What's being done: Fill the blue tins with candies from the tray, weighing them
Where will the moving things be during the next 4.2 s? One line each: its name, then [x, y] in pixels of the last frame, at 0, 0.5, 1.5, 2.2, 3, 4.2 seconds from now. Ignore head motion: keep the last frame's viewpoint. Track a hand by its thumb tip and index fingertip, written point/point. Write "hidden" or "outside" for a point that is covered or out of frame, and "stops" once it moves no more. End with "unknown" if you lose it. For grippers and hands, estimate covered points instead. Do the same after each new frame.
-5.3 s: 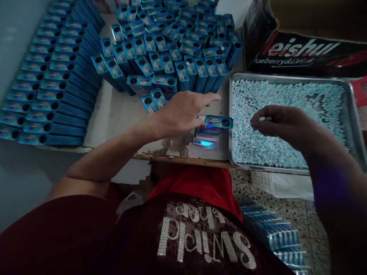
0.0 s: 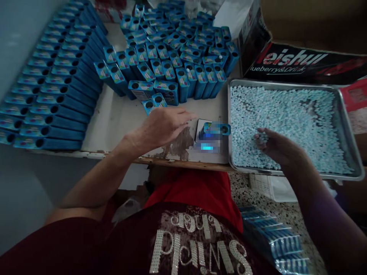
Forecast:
blue candy tin: [215, 130] [215, 130] [256, 110] [212, 126] [216, 125] [244, 118]
left hand: [186, 124]/[196, 119] [197, 139]/[204, 114] [241, 104]/[255, 105] [215, 133]/[205, 120] [177, 142]/[181, 136] [225, 116]/[239, 117]
right hand: [259, 131]/[261, 131] [252, 116]/[249, 121] unknown

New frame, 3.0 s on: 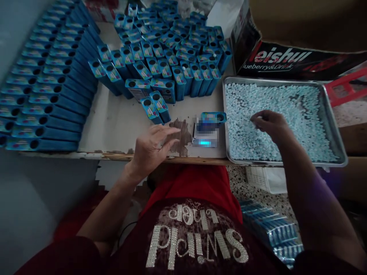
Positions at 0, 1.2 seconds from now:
blue candy tin: [212, 119] [238, 112]
left hand: [176, 138]/[179, 131] [220, 111]/[233, 111]
right hand: [250, 120]/[251, 120] [242, 92]/[237, 106]

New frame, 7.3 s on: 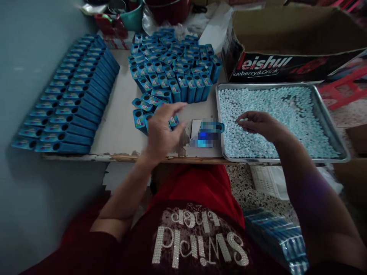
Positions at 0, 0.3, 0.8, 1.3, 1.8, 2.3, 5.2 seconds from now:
blue candy tin: [211, 128] [213, 129] [235, 114] [203, 125] [206, 124] [206, 124] hidden
right hand: [234, 125]/[237, 124] [233, 125]/[233, 121] [239, 109]/[238, 113] [236, 121]/[237, 117] [238, 126]/[235, 121] [235, 109]/[233, 105] unknown

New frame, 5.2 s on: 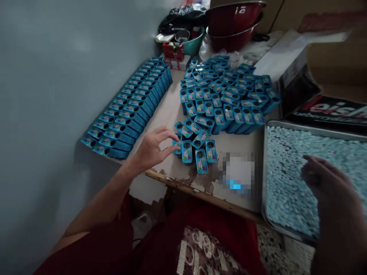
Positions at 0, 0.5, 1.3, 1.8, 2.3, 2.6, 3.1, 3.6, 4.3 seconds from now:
blue candy tin: [211, 151] [211, 151] [247, 165] [247, 163] [247, 163] [247, 164] stops
left hand: [180, 143]/[180, 142] [189, 157]/[192, 158] [178, 161]/[178, 162] [186, 173]/[186, 171] [211, 168]/[215, 165] [237, 176]/[244, 155] [227, 177]/[232, 164] [211, 170]/[217, 159] [216, 173]/[222, 166]

